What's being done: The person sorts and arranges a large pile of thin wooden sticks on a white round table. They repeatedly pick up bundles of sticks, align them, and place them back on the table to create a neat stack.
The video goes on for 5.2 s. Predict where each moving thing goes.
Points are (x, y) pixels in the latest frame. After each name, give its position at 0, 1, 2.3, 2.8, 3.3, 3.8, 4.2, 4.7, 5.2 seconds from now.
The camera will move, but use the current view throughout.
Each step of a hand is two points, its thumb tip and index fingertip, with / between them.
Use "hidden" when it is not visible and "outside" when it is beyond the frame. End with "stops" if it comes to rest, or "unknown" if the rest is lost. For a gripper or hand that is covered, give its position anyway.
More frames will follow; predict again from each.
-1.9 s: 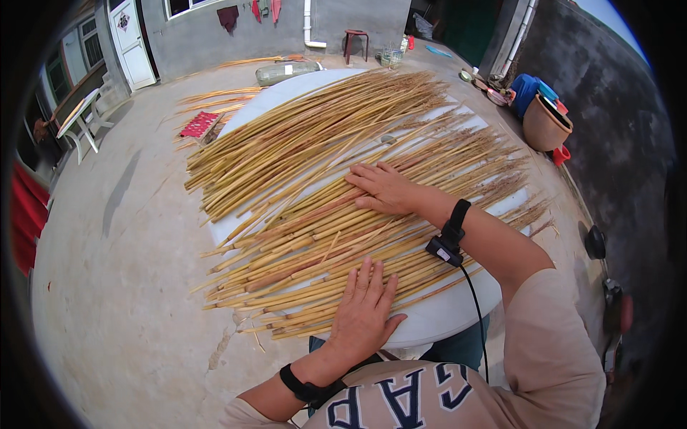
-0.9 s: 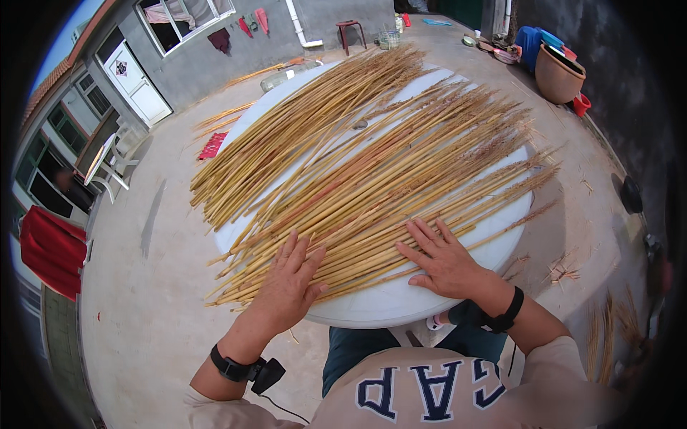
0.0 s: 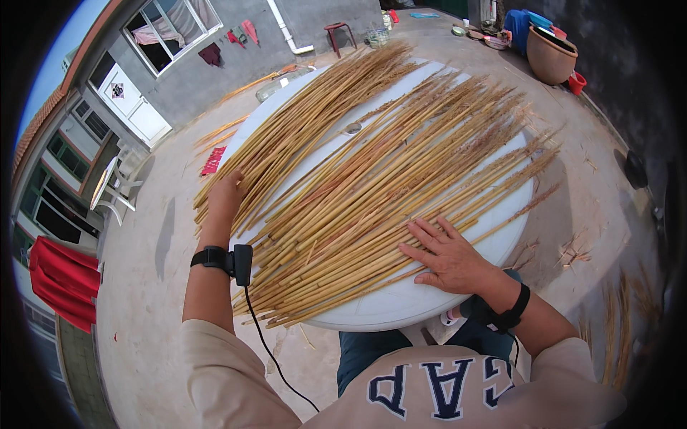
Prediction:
small bunch of dried stalks: hidden hidden hidden hidden hidden hidden (470, 218) (524, 221) (498, 210)
wide pile of dried stalks: (381, 198) (400, 190) (403, 200) (403, 200) (403, 200) (403, 200) (402, 205) (400, 200) (416, 181)
reddish dried stalks: (335, 187) (335, 187) (357, 163) (353, 165) (351, 157) stops
left hand: (243, 190)/(236, 174) (342, 226)/(328, 187) (314, 215)/(321, 197) (313, 206)/(314, 200) (305, 193)/(302, 193) (333, 240)/(335, 244) (391, 293)/(387, 273) (378, 274)/(381, 265) (393, 234)/(385, 211)

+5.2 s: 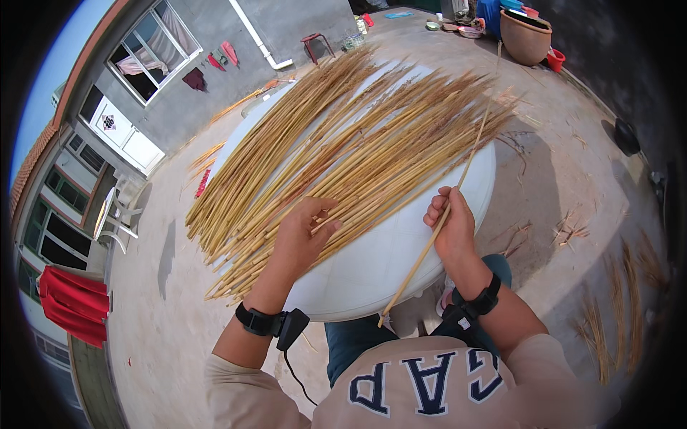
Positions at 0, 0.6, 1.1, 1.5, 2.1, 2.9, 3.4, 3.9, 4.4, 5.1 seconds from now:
small bunch of dried stalks: (455, 193) (458, 188) (457, 191) (462, 188) (463, 189) (454, 188) (453, 188) (454, 189) (452, 192) (449, 207)
single dried stalk: hidden hidden hidden hidden hidden (307, 145) (289, 142) hidden hidden hidden
left hand: (344, 228)/(337, 208) outside/(453, 389) outside/(434, 388) outside/(431, 391) outside/(442, 397) (283, 201)/(276, 192) (256, 193)/(254, 186) (277, 205)/(275, 204) (348, 231)/(357, 214) (299, 205)/(286, 180)

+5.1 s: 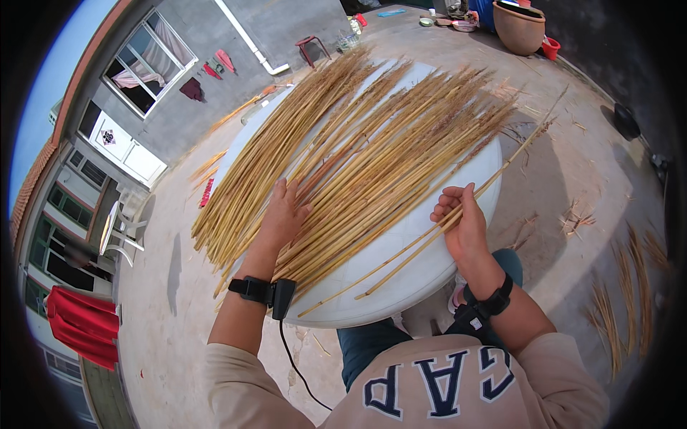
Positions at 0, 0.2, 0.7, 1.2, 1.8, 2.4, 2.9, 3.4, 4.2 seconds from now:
single dried stalk: hidden hidden hidden (315, 147) (309, 141) (298, 146) hidden hidden hidden
left hand: (309, 210)/(294, 185) (299, 209)/(285, 192) (301, 210)/(298, 192) (297, 195)/(294, 185) (283, 190)/(280, 186) (266, 190)/(267, 184) (381, 247)/(389, 234) (392, 259)/(400, 239) (359, 233)/(337, 199)
right hand: (474, 184)/(448, 192) (471, 186)/(446, 195) (471, 186)/(447, 195) (468, 187)/(445, 196) (466, 187)/(444, 197) (465, 186)/(443, 195) (457, 187)/(439, 191) (460, 189)/(444, 194) (467, 190)/(450, 195)

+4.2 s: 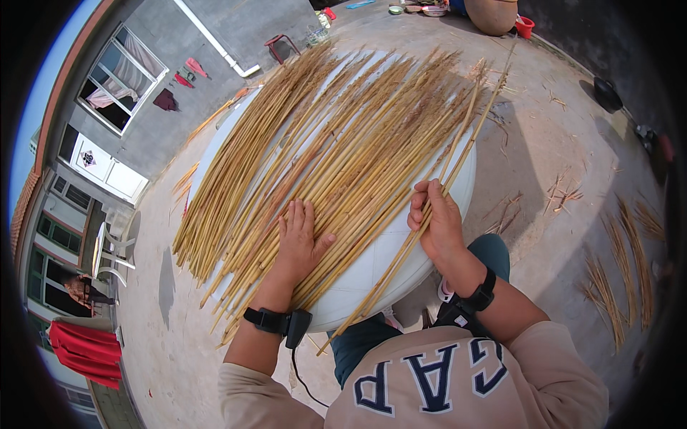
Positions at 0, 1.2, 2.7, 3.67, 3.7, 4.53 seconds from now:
wide pile of dried stalks: (349, 188) hidden (349, 198) (331, 202) stops

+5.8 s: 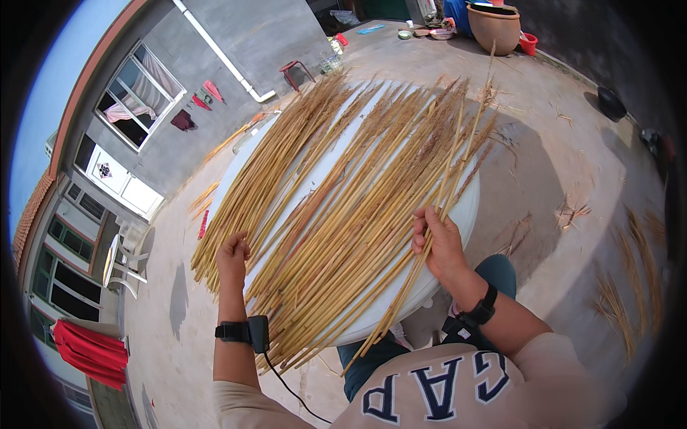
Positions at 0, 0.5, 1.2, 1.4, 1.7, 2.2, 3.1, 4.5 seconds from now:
wide pile of dried stalks: (349, 217) (349, 217) (370, 200) (373, 198) (376, 198) (380, 192) (361, 186) (351, 201)
left hand: (244, 242)/(248, 233) (354, 303)/(359, 289) (327, 327)/(327, 292) (325, 330)/(332, 295) (318, 323)/(323, 284) (352, 305)/(358, 274) (331, 302)/(323, 271) (323, 308)/(309, 283)
right hand: (432, 208)/(419, 213) (430, 211)/(417, 219) (445, 206)/(435, 224) (446, 205)/(436, 224) (447, 206)/(438, 225) (439, 210)/(430, 229) (438, 211)/(429, 227) (443, 211)/(434, 216)

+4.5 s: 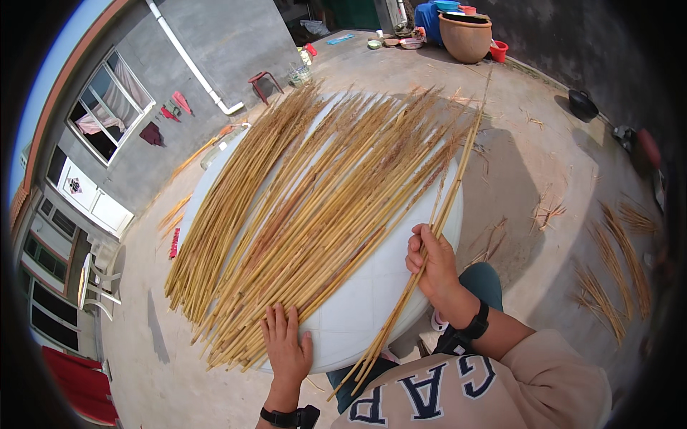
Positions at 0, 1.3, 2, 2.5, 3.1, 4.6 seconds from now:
small bunch of dried stalks: (429, 245) (426, 66) (383, 140) (404, 136) (398, 250) (387, 270)
right hand: (427, 227)/(417, 233) (395, 14)/(370, 34) (355, 141)/(344, 142) (376, 122)/(370, 146) (390, 233)/(375, 248) (388, 242)/(367, 261)

